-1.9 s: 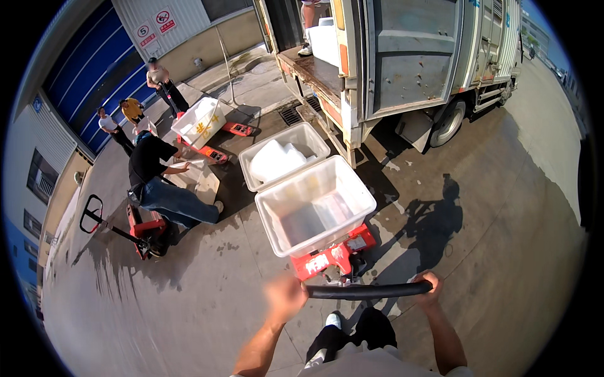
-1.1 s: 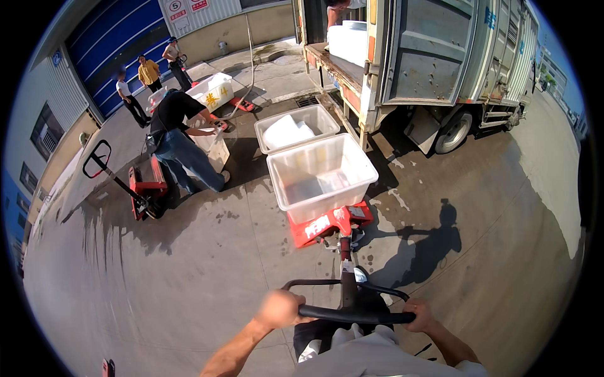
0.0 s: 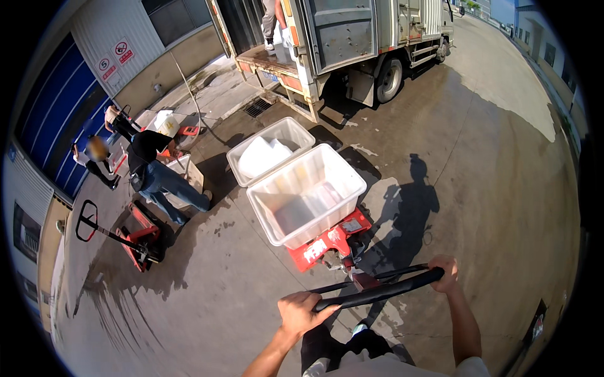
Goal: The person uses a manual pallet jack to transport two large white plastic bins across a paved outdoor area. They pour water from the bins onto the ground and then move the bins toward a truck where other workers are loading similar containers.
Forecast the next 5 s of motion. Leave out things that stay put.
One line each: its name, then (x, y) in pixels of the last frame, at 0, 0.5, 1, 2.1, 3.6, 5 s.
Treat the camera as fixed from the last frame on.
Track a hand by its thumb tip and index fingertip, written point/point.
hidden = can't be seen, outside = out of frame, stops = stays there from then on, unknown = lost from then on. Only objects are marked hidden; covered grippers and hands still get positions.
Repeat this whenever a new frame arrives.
red manual pallet jack with black handle: (336, 241) (323, 252) (356, 256) (393, 149) (315, 139) (260, 111)
large white plastic bin: (306, 195) (299, 206) (316, 195) (349, 139) (276, 138) (244, 114)
large white plastic bin: (269, 151) (264, 152) (274, 148) (308, 108) (249, 108) (225, 93)
left hand: (337, 305)/(318, 300) (312, 290)/(307, 281) (370, 219)/(369, 217) (440, 160)/(432, 162) (289, 172)/(282, 166) (224, 142)/(223, 137)
right hand: (427, 273)/(433, 270) (403, 362)/(409, 357) (439, 322)/(445, 320) (460, 131)/(461, 127) (324, 112)/(321, 111) (288, 112)/(283, 112)

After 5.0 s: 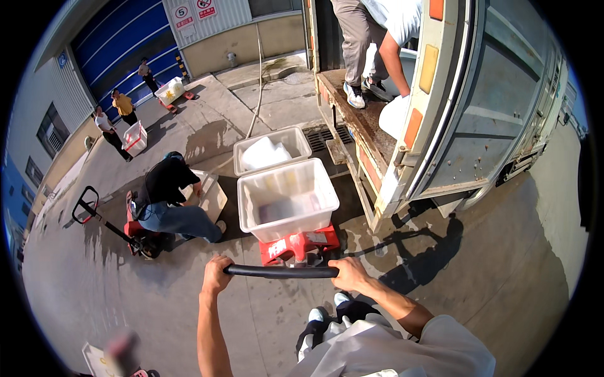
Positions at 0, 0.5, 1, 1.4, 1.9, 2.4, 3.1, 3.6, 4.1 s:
red manual pallet jack with black handle: (299, 246) (297, 224) (290, 218) (289, 218) (292, 219) (289, 219) stops
large white plastic bin: (286, 199) (286, 188) stops
left hand: (232, 272)/(232, 267) (243, 269)/(243, 264) (249, 262)/(248, 257) (249, 263)/(248, 258) (248, 263)/(247, 258) (248, 262)/(248, 258) stops
right hand: (335, 276)/(329, 267) (345, 264)/(338, 255) (349, 254)/(347, 249) stops

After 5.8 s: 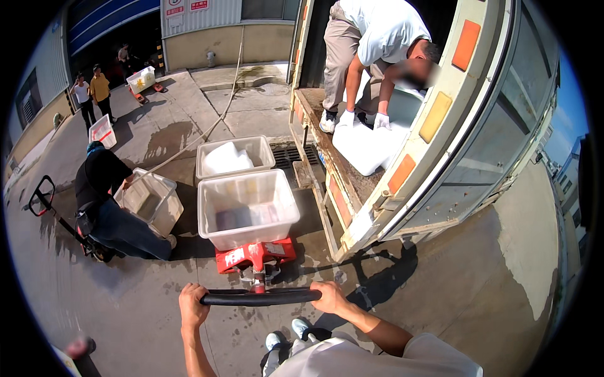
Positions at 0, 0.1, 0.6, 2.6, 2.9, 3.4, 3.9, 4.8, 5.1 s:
red manual pallet jack with black handle: (256, 254) (257, 253) (244, 248) (269, 211) (264, 208) (260, 210) (263, 210) (267, 201) (267, 195)
left hand: (207, 300)/(206, 296) (209, 299)/(207, 296) (210, 302)/(208, 300) (193, 271)/(189, 266) (201, 258)/(193, 255) (203, 254)/(197, 251) (202, 248)/(197, 246) (198, 218)/(198, 214) (199, 209)/(198, 203)
right hand: (312, 298)/(313, 292) (313, 297)/(314, 291) (317, 299)/(319, 294) (302, 259)/(304, 253) (304, 260)/(306, 254) (305, 255)/(308, 251) (303, 244)/(305, 240) (292, 209)/(294, 209) (290, 200)/(292, 198)

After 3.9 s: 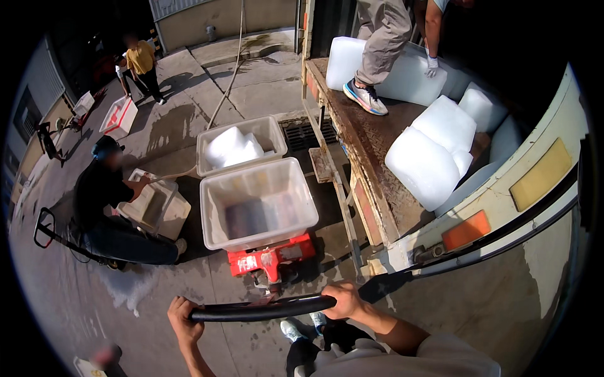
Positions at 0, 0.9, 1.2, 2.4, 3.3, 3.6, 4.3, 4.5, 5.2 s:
red manual pallet jack with black handle: (270, 260) (274, 247) (274, 237) (264, 211) (269, 202) (251, 206) (238, 240) (230, 265) (253, 308)
large white plastic bin: (258, 204) (258, 204) (258, 204) (258, 204) (258, 204) (258, 204) (258, 204) (213, 216) (232, 262)
large white plastic bin: (241, 145) (241, 145) (241, 145) (241, 145) (241, 145) (241, 145) (241, 145) (189, 161) (201, 206)
left hand: (201, 312)/(195, 311) (190, 274)/(188, 270) (189, 260)/(187, 255) (190, 256)/(186, 255) (193, 261)/(186, 261) (198, 257)/(193, 256) (205, 282)/(203, 278) (228, 326)/(221, 320) outside
right hand: (322, 301)/(325, 297) (308, 257)/(310, 256) (305, 243)/(308, 239) (307, 242)/(310, 238) (307, 249)/(312, 244) (312, 244)/(318, 241) (320, 262)/(326, 259) (337, 308)/(343, 302) (342, 373)/(342, 365)

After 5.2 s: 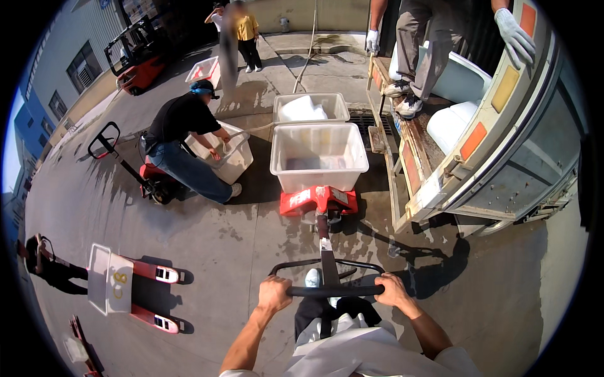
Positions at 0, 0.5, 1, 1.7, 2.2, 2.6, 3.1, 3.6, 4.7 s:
red manual pallet jack with black handle: (321, 201) (318, 256) (317, 327) outside outside outside outside outside outside
large white plastic bin: (318, 156) (318, 195) (317, 251) (324, 316) (331, 367) outside outside (341, 375) (330, 372)
large white plastic bin: (311, 108) (308, 139) (310, 189) (317, 257) (323, 318) (342, 344) (341, 348) (342, 328) (326, 338)
left hand: (288, 292)/(287, 289) (288, 358)/(288, 354) outside outside outside outside outside outside outside
right hand: (376, 295)/(378, 284) (377, 355)/(378, 347) outside outside outside outside outside outside outside

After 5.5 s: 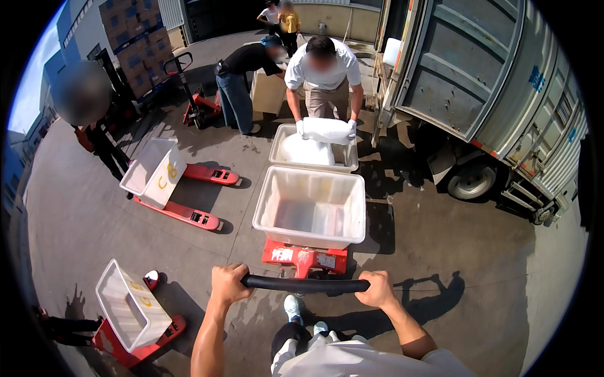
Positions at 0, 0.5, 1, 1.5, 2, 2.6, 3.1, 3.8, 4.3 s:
red manual pallet jack with black handle: (304, 258) (305, 260) (308, 255) (308, 251) (298, 258) (290, 264) stops
left hand: (248, 285)/(243, 278) (247, 284)/(243, 277) (247, 283)/(243, 276) (249, 284)/(244, 277) (253, 283)/(248, 277) (261, 279)/(255, 271) (263, 279)/(258, 269) (261, 280)/(256, 270) (259, 280)/(253, 273)
right hand: (358, 287)/(362, 283) (357, 288)/(361, 282) (355, 288)/(360, 283) (357, 286)/(362, 283) (360, 286)/(364, 282) (365, 280)/(369, 277) (367, 279)/(371, 275) (365, 280)/(369, 276) (363, 282)/(367, 278)

